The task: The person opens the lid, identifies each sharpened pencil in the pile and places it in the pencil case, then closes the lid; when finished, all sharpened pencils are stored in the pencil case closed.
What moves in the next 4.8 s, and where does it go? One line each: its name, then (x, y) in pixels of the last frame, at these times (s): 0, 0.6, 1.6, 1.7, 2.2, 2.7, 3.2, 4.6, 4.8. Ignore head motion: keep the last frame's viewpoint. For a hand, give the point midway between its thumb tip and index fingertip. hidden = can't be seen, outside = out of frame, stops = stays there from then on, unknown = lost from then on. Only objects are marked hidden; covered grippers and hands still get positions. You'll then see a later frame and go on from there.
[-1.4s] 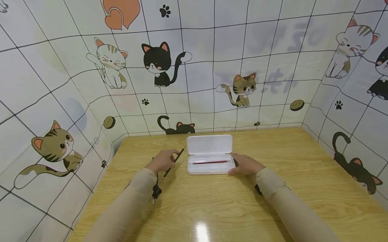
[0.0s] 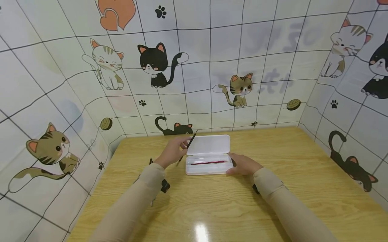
black sharpened pencil: (187, 148) (192, 145) (196, 148) (196, 148) (202, 150) (206, 154) (207, 158) stops
left hand: (192, 144) (196, 142) (201, 145) (201, 145) (206, 150) (209, 155) (210, 159) (164, 152) (163, 152)

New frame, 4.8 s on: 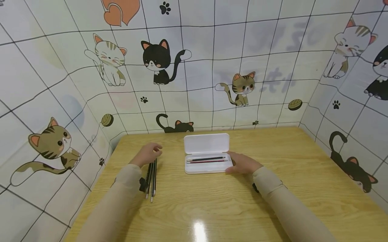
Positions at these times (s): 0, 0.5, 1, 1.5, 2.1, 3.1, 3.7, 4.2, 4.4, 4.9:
black sharpened pencil: (155, 177) (155, 177) (154, 178) (158, 179) (163, 181) (163, 179) (163, 173) (164, 167) (166, 164) (171, 159)
left hand: (164, 150) (165, 151) (167, 151) (178, 151) (182, 155) (174, 172) (176, 166) (176, 158) (178, 155) (181, 149)

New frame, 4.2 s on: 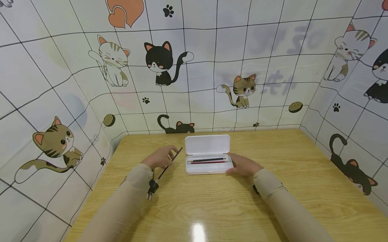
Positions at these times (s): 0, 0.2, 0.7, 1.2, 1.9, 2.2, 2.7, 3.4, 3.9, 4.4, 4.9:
black sharpened pencil: (169, 163) (171, 161) (176, 155) (181, 149) (187, 145) (189, 144) (193, 143) (196, 143) (198, 143) (201, 145) (206, 144)
left hand: (177, 158) (179, 155) (182, 150) (187, 144) (192, 139) (194, 138) (197, 139) (200, 139) (202, 138) (205, 140) (210, 140)

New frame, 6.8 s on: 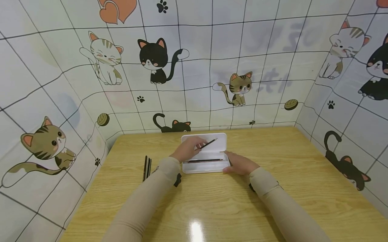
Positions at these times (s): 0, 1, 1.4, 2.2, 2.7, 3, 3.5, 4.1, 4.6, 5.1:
black sharpened pencil: (202, 147) (205, 154) (206, 155) stops
left hand: (207, 147) (206, 155) (206, 156) (206, 156) (205, 153) (202, 147) (190, 133) (188, 136) (190, 138) (187, 144)

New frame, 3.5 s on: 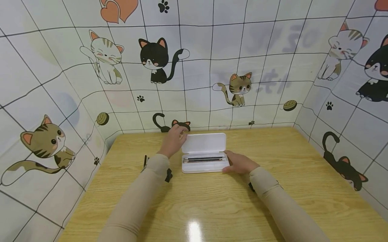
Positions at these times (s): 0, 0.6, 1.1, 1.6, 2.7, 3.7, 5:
left hand: (190, 133) (188, 136) (189, 138) (187, 144) (188, 144) (189, 150) (190, 157)
right hand: (225, 160) (225, 160) (225, 160) (226, 158) (225, 139) (227, 145) (227, 155)

